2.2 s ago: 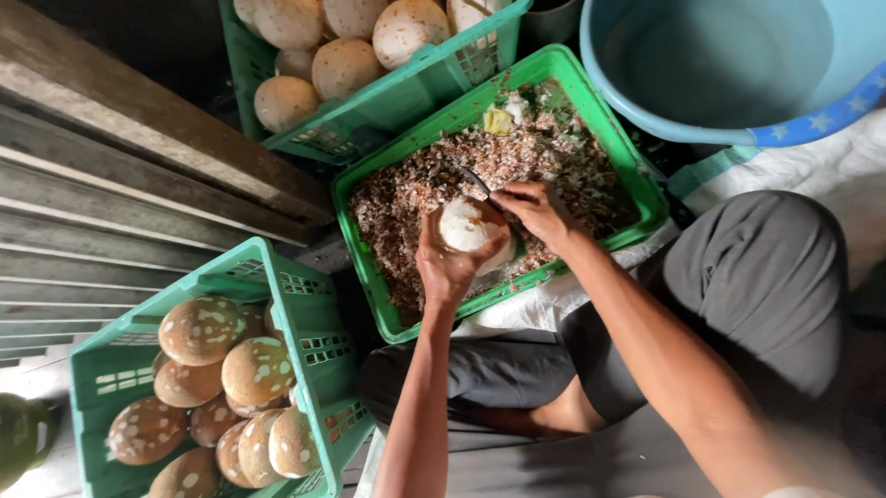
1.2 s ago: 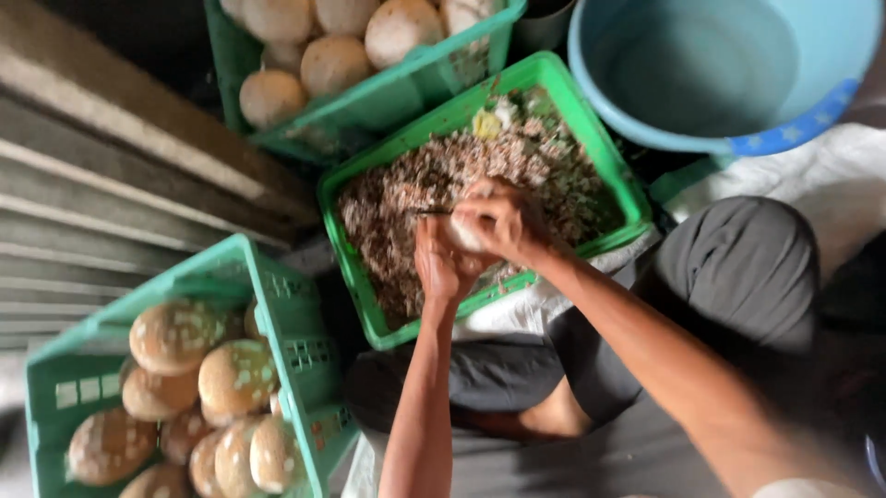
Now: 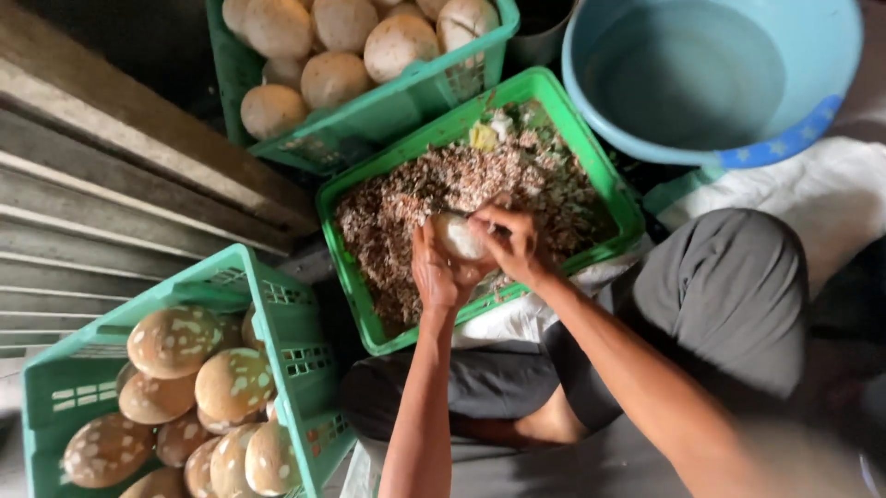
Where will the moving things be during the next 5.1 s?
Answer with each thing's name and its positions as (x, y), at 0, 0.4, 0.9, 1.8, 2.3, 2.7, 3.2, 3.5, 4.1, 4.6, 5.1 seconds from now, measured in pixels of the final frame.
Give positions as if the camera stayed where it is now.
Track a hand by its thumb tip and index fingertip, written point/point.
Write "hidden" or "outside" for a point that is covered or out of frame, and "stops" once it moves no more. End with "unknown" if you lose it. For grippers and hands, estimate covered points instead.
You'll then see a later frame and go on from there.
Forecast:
small dark peeling knife: (464, 216) (457, 210) (489, 217) hidden hidden (447, 211) (441, 218) (433, 225) (416, 240) (425, 228) (428, 235)
right hand: (466, 220)/(466, 225) (471, 224)/(469, 227) (484, 214)/(489, 213) (446, 223)/(444, 223) (460, 224)/(455, 221) (459, 219)/(457, 220) (465, 219)/(464, 220) (450, 222)/(451, 222) (445, 231)/(442, 231) (446, 223)/(445, 226) (452, 220)/(451, 217)

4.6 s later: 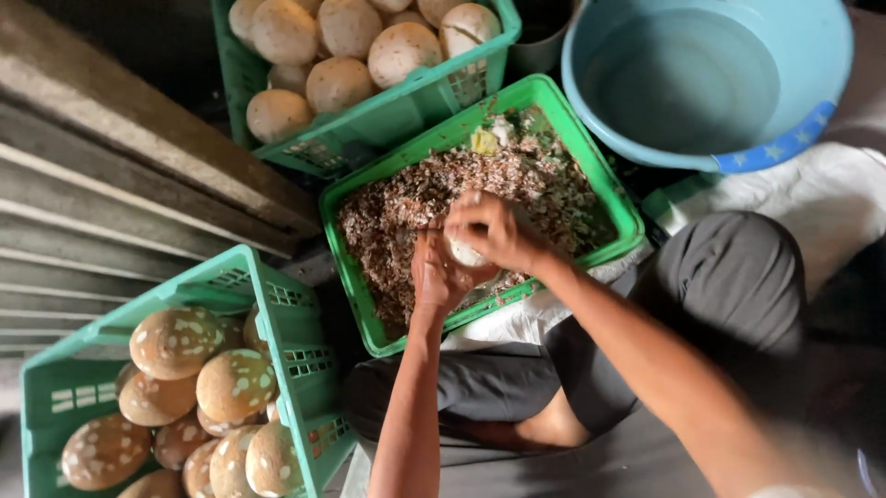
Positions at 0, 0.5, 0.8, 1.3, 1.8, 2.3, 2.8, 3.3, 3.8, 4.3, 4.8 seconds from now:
small dark peeling knife: (432, 228) (434, 235) (436, 239) (441, 217) (458, 195) (460, 210) (436, 226) (439, 233) (450, 222) (460, 211) (470, 200)
left hand: (505, 270)/(453, 219) (502, 269)/(448, 216) (502, 269)/(450, 218) (502, 267)/(454, 220) (501, 266)/(451, 219) (503, 277)/(455, 214) (496, 268)/(447, 219) (504, 265)/(442, 225) (505, 262)/(443, 224) (504, 259)/(439, 222) (503, 272)/(428, 219)
right hand: (453, 223)/(451, 226) (458, 220)/(458, 217) (460, 229)/(458, 229) (464, 216)/(465, 216) (465, 201)/(468, 204) (466, 210)/(466, 209) (457, 219)/(458, 225) (464, 226)/(462, 228) (436, 217)/(437, 222) (462, 227)/(459, 227) (485, 212)/(483, 217)

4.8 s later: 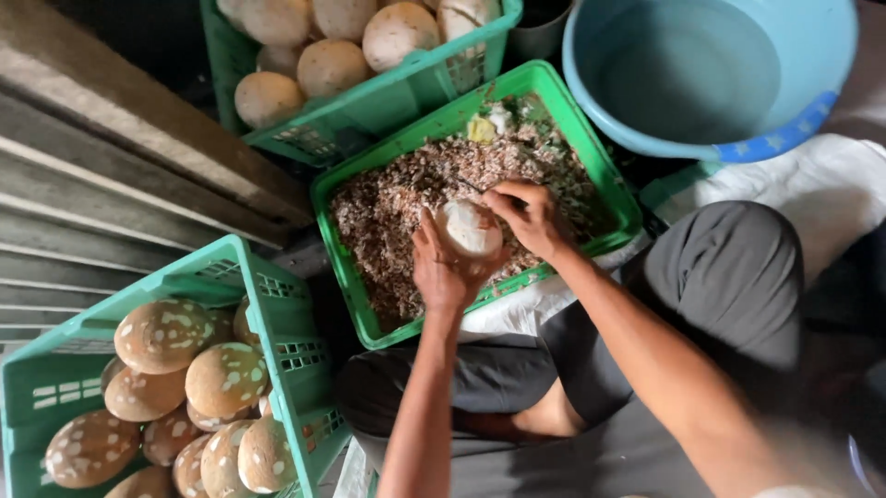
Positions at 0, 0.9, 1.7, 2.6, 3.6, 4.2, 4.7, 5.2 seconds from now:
small dark peeling knife: (473, 188) (468, 187) (495, 196) (473, 206) (473, 201) (457, 209) (443, 215) (464, 206)
left hand: (505, 262)/(429, 207) (505, 263)/(449, 199) (509, 261)/(448, 197) (496, 255)/(442, 203) stops
right hand: (489, 200)/(486, 205) (478, 198)/(475, 196) (511, 205)/(508, 204) (483, 215)/(482, 216) (484, 211)/(481, 212) (462, 214)/(466, 211) (462, 221)/(464, 220) (472, 217)/(473, 219)

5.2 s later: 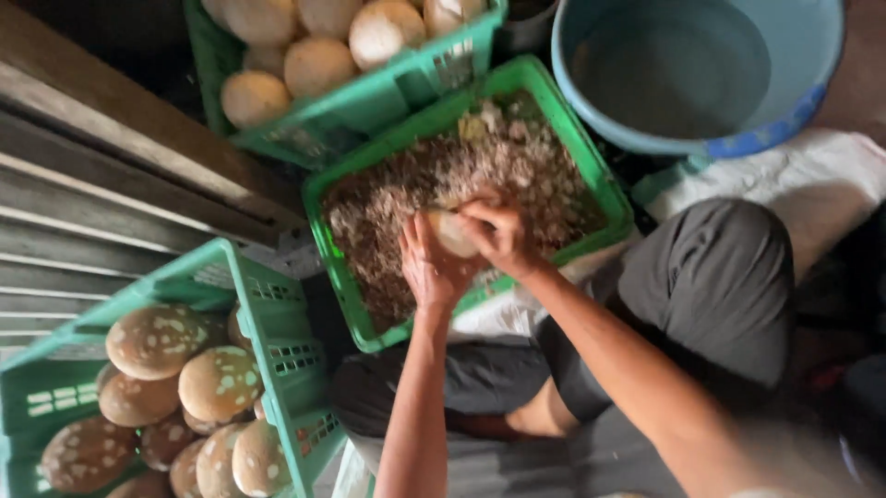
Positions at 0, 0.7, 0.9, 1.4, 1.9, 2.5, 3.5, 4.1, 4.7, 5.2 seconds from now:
small dark peeling knife: (446, 209) (492, 167) (482, 172) (456, 185) (465, 184) (421, 240) (424, 220) (465, 201) (456, 193) (448, 187)
right hand: (454, 219)/(455, 221) (502, 186)/(494, 189) (467, 215)/(465, 217) (464, 204)/(464, 207) (471, 203)/(470, 202) (453, 226)/(450, 227) (443, 209)/(444, 207) (468, 207)/(469, 209) (451, 197)/(448, 201) (450, 192)/(452, 195)

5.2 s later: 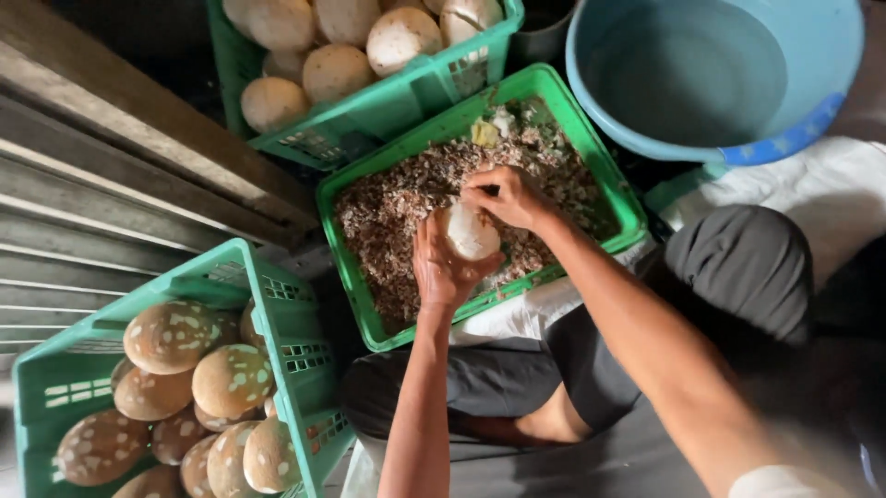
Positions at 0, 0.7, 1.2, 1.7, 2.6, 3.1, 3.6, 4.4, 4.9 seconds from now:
small dark peeling knife: (457, 191) hidden hidden hidden (474, 189) (447, 190) (447, 192) (459, 190) (438, 199)
right hand: (459, 196)/(461, 199) (468, 215)/(466, 215) (460, 195)/(459, 191) (468, 209)/(467, 205) (485, 192)/(484, 194) (452, 205)/(453, 205) (448, 197)/(449, 198) (472, 189)/(470, 193) (455, 204)/(455, 203)

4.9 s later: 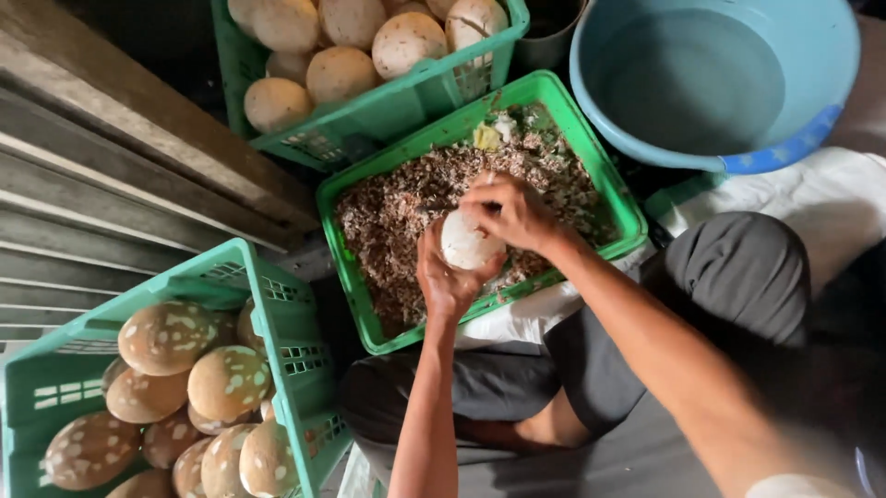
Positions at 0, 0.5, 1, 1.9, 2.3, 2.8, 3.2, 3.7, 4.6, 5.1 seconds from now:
small dark peeling knife: (442, 210) (453, 203) (464, 195) (481, 207) (496, 180) (457, 200) (494, 168) (473, 199) (473, 207) hidden
left hand: (497, 262)/(444, 221) (495, 259)/(444, 225) (496, 255)/(440, 220) (498, 269)/(443, 214) (503, 277)/(456, 210) (501, 283)/(459, 217) (502, 287)/(460, 206) (500, 271)/(456, 211) (499, 278)/(447, 214) (499, 277)/(447, 215)
right hand: (459, 216)/(458, 214) (465, 227)/(463, 226) (476, 220)/(474, 220) (483, 209)/(484, 203) (498, 203)/(494, 204) (470, 206)/(468, 206) (495, 195)/(496, 193) (482, 213)/(480, 213) (483, 219)/(482, 218) (506, 208)/(490, 188)

